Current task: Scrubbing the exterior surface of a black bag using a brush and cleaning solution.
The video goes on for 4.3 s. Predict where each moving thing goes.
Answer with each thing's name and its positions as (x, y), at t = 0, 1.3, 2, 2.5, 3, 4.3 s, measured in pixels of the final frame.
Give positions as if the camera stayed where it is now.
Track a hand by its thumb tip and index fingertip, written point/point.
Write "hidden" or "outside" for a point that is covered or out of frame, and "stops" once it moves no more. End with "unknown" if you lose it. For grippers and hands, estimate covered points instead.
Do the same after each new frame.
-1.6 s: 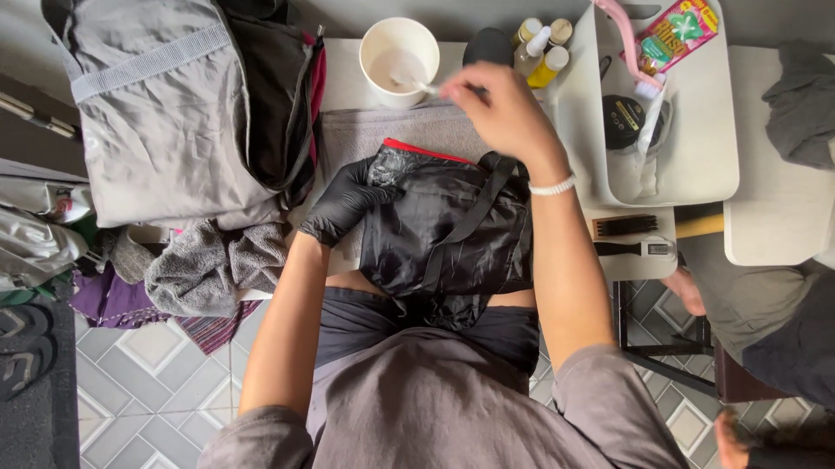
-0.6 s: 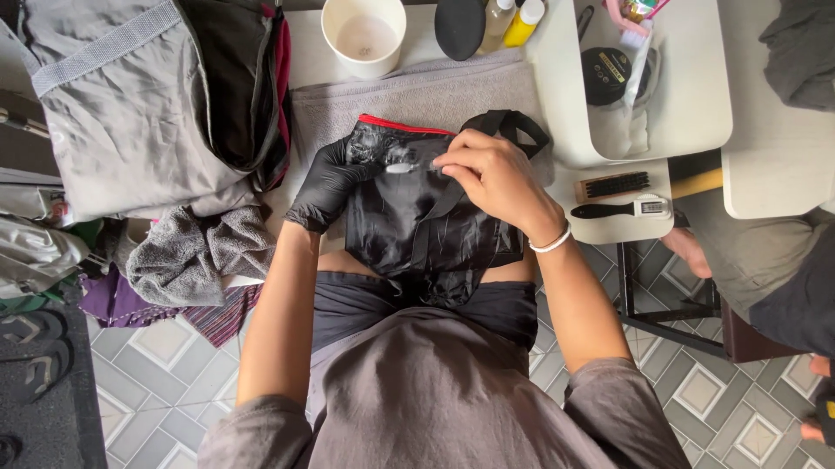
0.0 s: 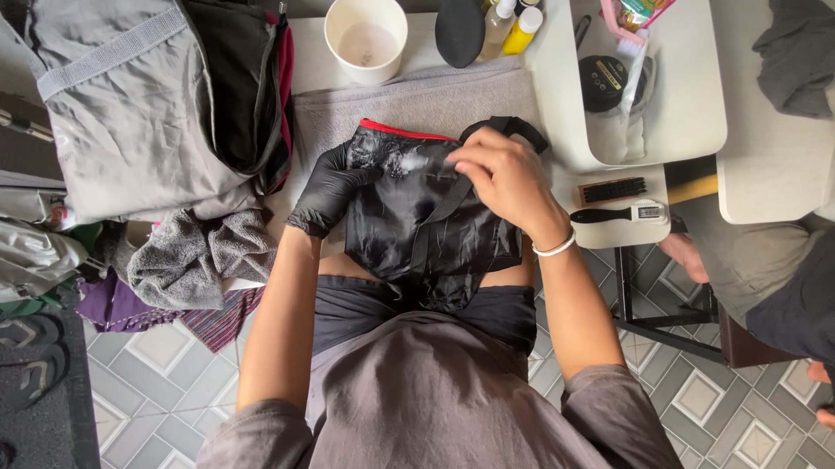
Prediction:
clear toothbrush with white bristles: (436, 162) (383, 135) (450, 151) (446, 178) (467, 163) (406, 158)
left hand: (384, 170)/(379, 153) (384, 172)/(381, 160) (385, 170)/(384, 158) (385, 171)/(383, 156) (385, 167)/(382, 156) (356, 123)/(385, 131)
right hand: (460, 160)/(451, 161) (409, 138)/(397, 137) (467, 161)/(456, 168) (477, 167)/(463, 175) (487, 169)/(475, 173) (430, 165)/(414, 169)

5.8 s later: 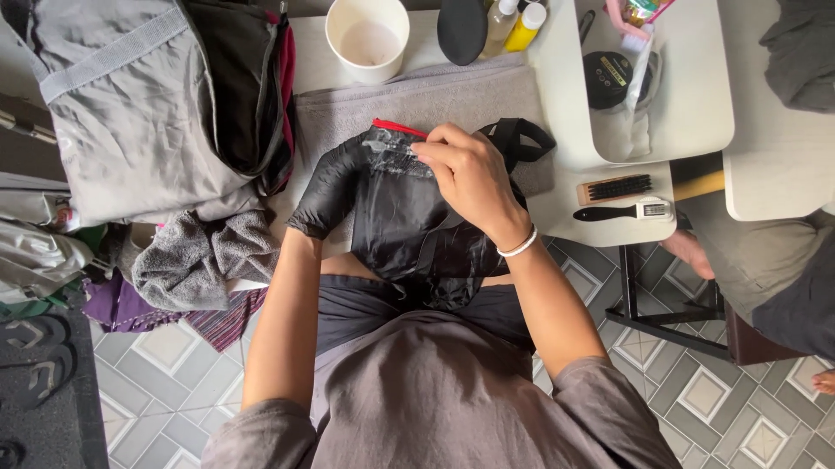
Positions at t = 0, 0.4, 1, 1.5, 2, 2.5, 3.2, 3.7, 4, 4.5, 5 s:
black bag with red zipper trim: (424, 215) (425, 216) (425, 216) (430, 214) (433, 219) (434, 214) (433, 216) (421, 214) (421, 214) (428, 212) (440, 220)
clear toothbrush with white bristles: (401, 150) (403, 135) (395, 153) (429, 146) (440, 153) (468, 152) (466, 176) (467, 153) (468, 151) (472, 154) (477, 155)
dark gray terry cloth: (201, 258) (201, 258) (201, 258) (201, 258) (201, 258) (201, 258) (201, 258) (201, 258) (195, 259) (307, 214) (358, 175)
left hand: (393, 162)/(391, 128) (387, 162)/(385, 137) (387, 162)/(388, 143) (385, 161)/(383, 140) (382, 137)/(384, 141) (370, 139)/(371, 146) (367, 138)/(368, 143) (347, 169)/(320, 146) (268, 229)/(195, 225) (336, 217)/(337, 194) (416, 154)/(394, 150)
right hand: (430, 145)/(414, 151) (431, 144)/(415, 145) (428, 152)/(413, 154) (456, 152)/(440, 150) (465, 155)/(453, 158) (490, 158)/(478, 159) (485, 178)/(473, 182) (482, 173)/(477, 161) (471, 176)/(475, 163) (459, 179)/(483, 160) (470, 181)/(494, 176)

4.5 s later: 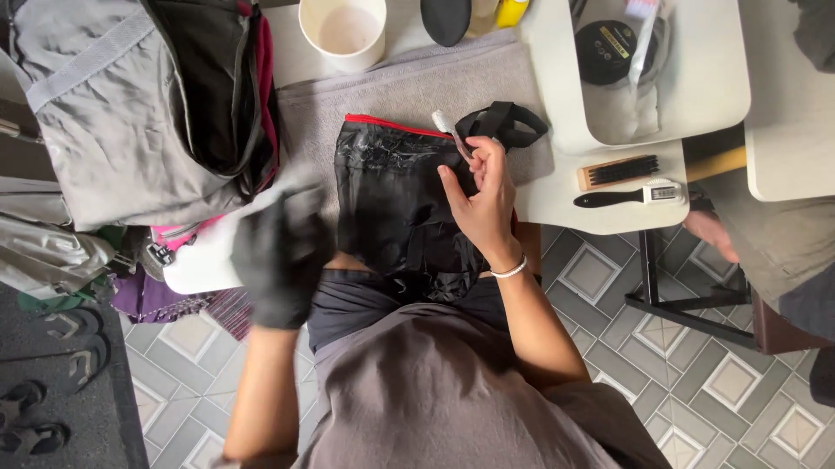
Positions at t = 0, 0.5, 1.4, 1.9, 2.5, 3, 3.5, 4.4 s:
black bag with red zipper trim: (412, 203) (427, 211) (429, 214) (440, 214) (440, 210) (430, 210) (436, 213) (439, 218)
clear toothbrush with white bristles: (457, 139) (463, 140) (484, 160) (483, 165) (478, 138) (475, 98) (469, 128) (461, 172)
dark gray terry cloth: (290, 208) (342, 166) (306, 187) stops
left hand: (315, 212)/(314, 189) (397, 143)/(373, 139) (400, 134)/(390, 114) (442, 180)/(434, 153) (438, 181)/(427, 138) (439, 181)/(423, 139) (431, 177)/(417, 139) (441, 184)/(415, 140)
right hand: (445, 167)/(468, 146) (458, 169)/(482, 162) (479, 175)/(496, 161) (491, 167)/(491, 168) (490, 152)/(488, 144) (490, 102)/(483, 103) (380, 26)/(374, 34) (486, 183)/(474, 184)

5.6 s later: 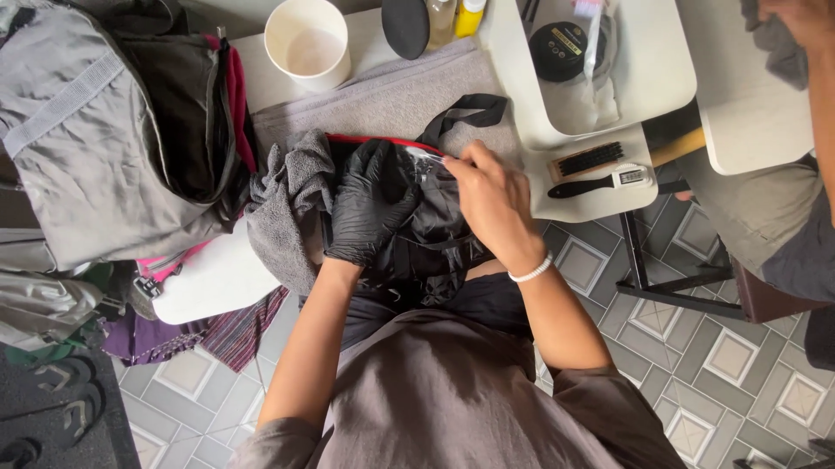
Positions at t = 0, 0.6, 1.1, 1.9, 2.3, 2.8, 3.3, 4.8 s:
clear toothbrush with white bristles: (434, 156) (426, 158) (439, 188) (461, 189) (475, 189) (451, 158) (466, 183) (415, 156)
left hand: (417, 189)/(389, 143) (416, 193)/(383, 138) (417, 192)/(392, 143) (393, 192)/(397, 141) (399, 188)/(402, 140) (396, 186)/(397, 141) stops
right hand: (458, 172)/(447, 167) (446, 173)/(437, 175) (469, 188)/(457, 195) (484, 196)/(471, 197) (498, 190)/(487, 191) (478, 173)/(462, 174) (489, 189)/(478, 191) (436, 165)/(421, 172)

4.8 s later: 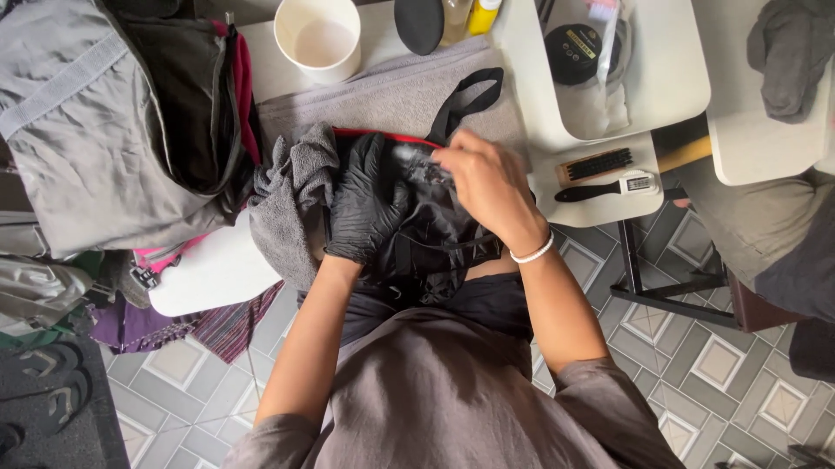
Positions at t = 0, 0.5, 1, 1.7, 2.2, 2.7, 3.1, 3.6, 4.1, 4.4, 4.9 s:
clear toothbrush with white bristles: (424, 155) (427, 173) (434, 185) (414, 147) (414, 165) (418, 147) (465, 167) (461, 163) (490, 174) (490, 191) (470, 186)
left hand: (398, 185)/(383, 138) (385, 183)/(384, 141) (382, 185)/(381, 140) (377, 185)/(372, 130) (373, 171)/(371, 128) (383, 165)/(373, 130) (415, 178)/(388, 139) (411, 180)/(393, 139) (410, 180)/(398, 137) (436, 188)/(435, 141) (443, 190)/(434, 143)
right hand: (445, 165)/(430, 172) (453, 176)/(441, 182) (459, 185)/(450, 190) (434, 160)/(426, 168) (438, 162)/(428, 169) (439, 156)/(427, 162) (485, 173)/(474, 174) (484, 172)/(470, 172) (515, 190)/(500, 183) (510, 205)/(499, 196) (502, 195)/(487, 189)

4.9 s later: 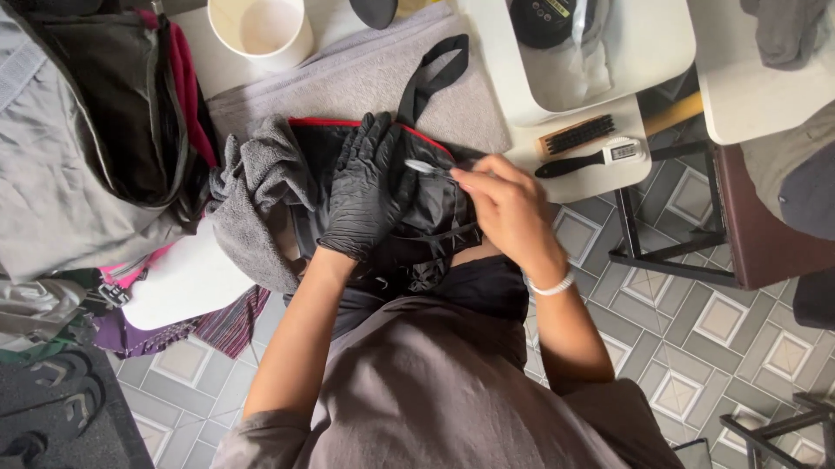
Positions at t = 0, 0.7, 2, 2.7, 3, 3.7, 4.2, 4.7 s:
black bag with red zipper trim: (404, 211) (399, 212) (395, 214) (375, 203) (367, 202) (373, 214) (379, 225) (405, 229)
clear toothbrush with white bristles: (440, 172) (447, 167) (464, 142) (460, 139) (452, 132) (451, 148) (469, 149) (617, 102)
dark gray terry cloth: (258, 195) (258, 195) (408, 151) (208, 160) (213, 214) (216, 245) stops
left hand: (415, 177)/(400, 127) (412, 174)/(396, 126) (409, 159)/(399, 135) (226, 193)/(194, 178) (267, 230)/(239, 206) (306, 230)/(297, 215) (311, 232)/(308, 222) (338, 278)/(328, 262)
right hand: (474, 180)/(457, 174) (469, 180)/(457, 173) (422, 179)/(450, 176) (414, 177)/(447, 174) (414, 178)/(441, 157) (426, 186)/(461, 183) (430, 230)/(468, 203) (482, 202)/(565, 189)

